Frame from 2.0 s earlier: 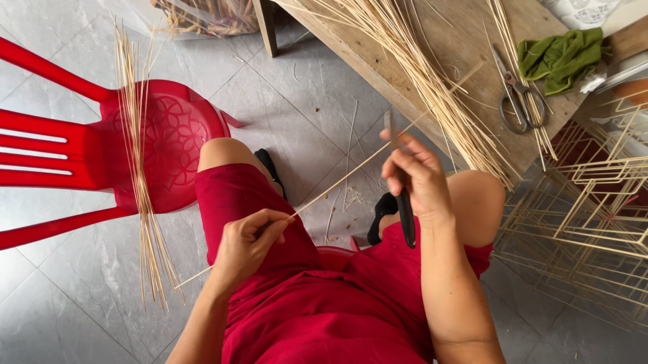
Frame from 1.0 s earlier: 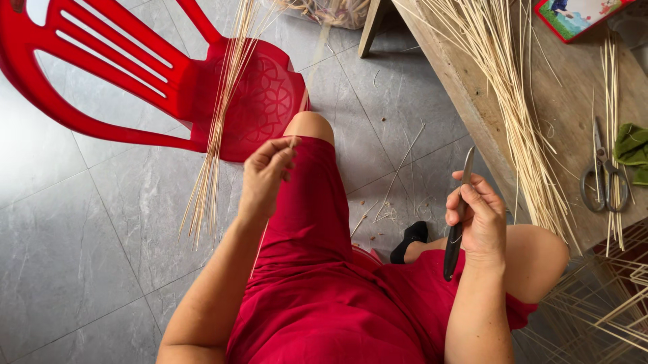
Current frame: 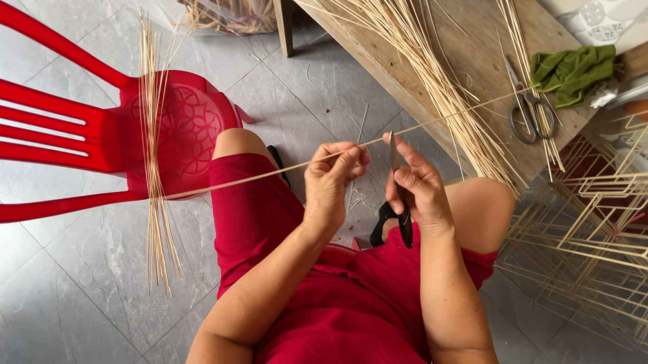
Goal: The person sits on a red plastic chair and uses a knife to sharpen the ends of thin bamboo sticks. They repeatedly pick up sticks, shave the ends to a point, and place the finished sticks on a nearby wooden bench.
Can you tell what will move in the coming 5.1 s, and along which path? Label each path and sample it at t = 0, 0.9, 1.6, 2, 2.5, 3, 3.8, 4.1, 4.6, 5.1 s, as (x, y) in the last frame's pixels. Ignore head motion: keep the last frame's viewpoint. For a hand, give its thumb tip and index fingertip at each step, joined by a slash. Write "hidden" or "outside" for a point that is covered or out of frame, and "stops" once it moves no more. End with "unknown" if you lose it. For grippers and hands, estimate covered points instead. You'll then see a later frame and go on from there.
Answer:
black-handled knife: (400, 190) (409, 189) (388, 194) (387, 187) (375, 204) (410, 215) (479, 221) (491, 223) (527, 226) (480, 225)
thin bamboo stick: (349, 150) (375, 168) (364, 171) (342, 182) (385, 168) (409, 185) (380, 216) (368, 222) (359, 225) (321, 172)
left hand: (352, 150)/(351, 146) (336, 194)/(341, 192) (327, 200)/(328, 198) (322, 199)/(326, 194) (351, 191)/(354, 187) (355, 214)/(359, 210) (311, 235)/(320, 228) (302, 241)/(311, 233) (288, 242)/(296, 234) (271, 213)/(280, 207)
right hand: (397, 170)/(390, 139) (406, 170)/(399, 141) (380, 171)/(366, 162) (380, 168)/(366, 157) (368, 189)/(352, 177) (404, 196)/(388, 193) (483, 196)/(466, 188) (495, 197)/(481, 191) (538, 200)/(527, 190) (482, 195)/(470, 180)

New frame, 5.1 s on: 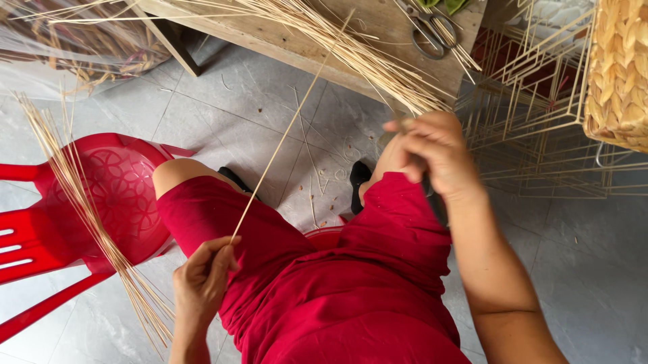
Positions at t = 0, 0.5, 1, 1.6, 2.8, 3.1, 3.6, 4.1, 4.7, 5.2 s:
black-handled knife: (421, 167) (339, 202) (340, 199) (355, 188) (344, 201) (347, 196) (371, 97) (343, 38) (340, 33) (349, 30)
thin bamboo stick: (258, 187) (278, 169) (305, 177) (304, 175) (92, 251) (95, 236) hidden hidden hidden hidden
large bundle of bamboo sticks: (339, 40) (339, 40) (339, 40) (339, 40) (339, 40) (339, 40) (339, 40) (339, 40) (339, 40) outside
left hand: (228, 249)/(235, 238) (260, 222)/(267, 218) (275, 226)/(277, 221) (281, 222)/(279, 218) (97, 262)/(90, 261) (103, 258)/(97, 257) (139, 170)/(134, 161) (294, 73)/(284, 44) (309, 63)/(302, 37) (315, 64)/(307, 24)
right hand: (410, 139)/(395, 129) (320, 186)/(301, 174) (327, 180)/(311, 162) (346, 168)/(330, 148) (331, 180)/(318, 166) (330, 174)/(315, 166) (359, 70)/(350, 66) (329, 39)/(333, 32) (325, 35)/(329, 30) (342, 36)/(348, 37)

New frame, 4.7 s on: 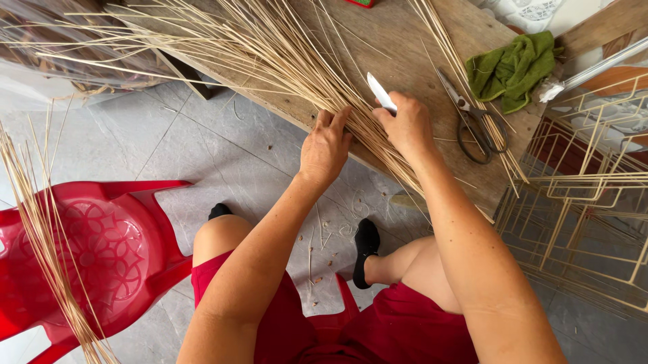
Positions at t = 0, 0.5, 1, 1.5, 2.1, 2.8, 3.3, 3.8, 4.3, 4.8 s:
black-handled knife: (392, 108) (401, 99) (444, 90) (502, 79) (626, 104) (419, 139) (437, 158) (408, 205) (375, 241) (452, 222)
long bamboo stick: hidden hidden hidden (466, 54) (577, 62) (364, 103) (293, 154) (305, 189) (349, 209) (403, 197)
large bundle of bamboo sticks: (324, 83) (344, 76) (365, 91) (366, 89) (359, 94) stops
left hand: (348, 136)/(346, 106) (355, 138)/(356, 95) (365, 129)/(357, 87) (363, 132)/(355, 92) (365, 132)/(359, 94) (368, 102)/(382, 99) (300, 122)/(316, 109) (306, 194)/(320, 182) (323, 241)/(337, 232) (308, 253)/(318, 253)
right hand: (373, 108)/(379, 100) (391, 105)/(396, 105) (423, 91)/(428, 86) (479, 70)/(480, 71) (580, 97)/(590, 90) (396, 137)/(396, 130) (422, 131)/(410, 113) (389, 174)/(370, 160) (357, 225)/(339, 200) (448, 195)/(442, 172)

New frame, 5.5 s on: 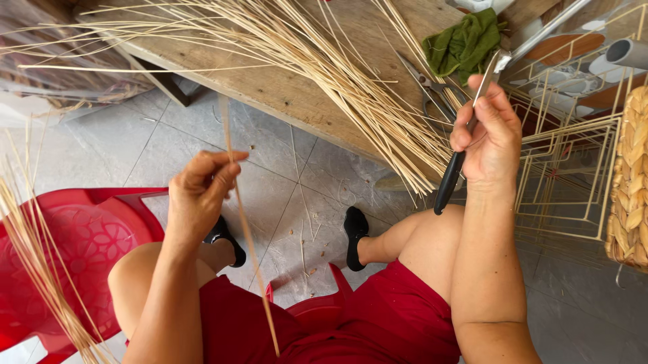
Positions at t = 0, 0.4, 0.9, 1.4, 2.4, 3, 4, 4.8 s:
black-handled knife: (467, 133) (331, 230) (378, 158) (383, 158) (367, 177) (413, 150) (464, 135) (429, 140)
long bamboo stick: (233, 167) (166, 151) (295, 153) (369, 133) (329, 151) (297, 170) (270, 180) (271, 178)
left hand: (236, 168)/(240, 157) (177, 152)/(181, 142) (286, 196)/(304, 191) (309, 189)/(309, 180) (295, 181)/(295, 168) (282, 184)/(285, 179) (268, 184)/(272, 179) (274, 182)/(276, 175)
right hand: (479, 98)/(471, 80) (311, 216)/(286, 190) (375, 129)/(358, 121) (378, 131)/(360, 125) (354, 151)/(344, 138) (412, 118)/(401, 102) (481, 94)/(477, 74) (434, 109)/(427, 81)

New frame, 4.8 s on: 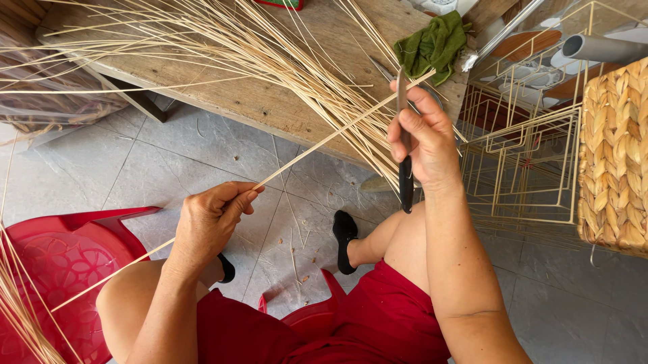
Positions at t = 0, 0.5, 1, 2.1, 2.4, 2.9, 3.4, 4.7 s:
black-handled knife: (404, 142) (419, 137) (352, 171) (358, 163) (356, 165) (357, 171) (345, 171) (423, 133)
long bamboo stick: (251, 190) (265, 173) (303, 160) (281, 169) (281, 167) (275, 175) (294, 164) (273, 164)
left hand: (254, 194)/(257, 186) (256, 184)/(260, 180) (282, 188)/(279, 171) (273, 181)/(276, 171) (274, 181)/(274, 169) (275, 181)/(278, 174) (277, 182)/(285, 181) (259, 181)/(266, 177)
right hand: (406, 111)/(397, 85) (424, 105)/(416, 74) (335, 153)/(319, 137) (345, 139)/(335, 122) (343, 140)/(332, 123) (340, 153)/(329, 115) (332, 153)/(319, 131) (430, 98)/(421, 71)

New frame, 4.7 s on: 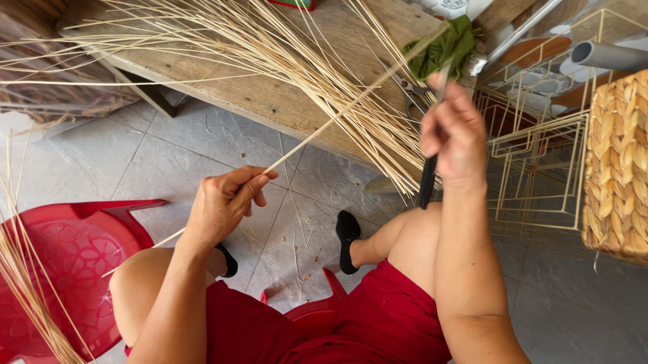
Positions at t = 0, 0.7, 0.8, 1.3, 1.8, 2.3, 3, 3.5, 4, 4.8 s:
black-handled knife: (433, 136) (354, 177) (347, 178) (404, 143) (378, 158) (352, 178) (348, 177) (339, 186) (347, 179) (367, 162)
long bamboo stick: (281, 161) (331, 143) (343, 134) (336, 138) (325, 138) (320, 146) (326, 141) (325, 146) (326, 145) (334, 144)
left hand: (267, 177)/(274, 174) (282, 183)/(286, 175) (281, 180)/(286, 175) (273, 182)/(279, 179) (273, 180)/(279, 176) (282, 181)/(285, 175) (286, 180)/(290, 171) (287, 185)/(291, 180) (287, 185)/(295, 177) (290, 188)/(297, 184)
right hand: (442, 102)/(434, 74) (340, 152)/(326, 133) (335, 156)/(321, 139) (404, 112)/(396, 86) (373, 128)/(366, 99) (337, 150)/(325, 132) (332, 154)/(320, 143) (322, 166)/(312, 154) (329, 157)/(318, 151) (354, 135)/(342, 128)

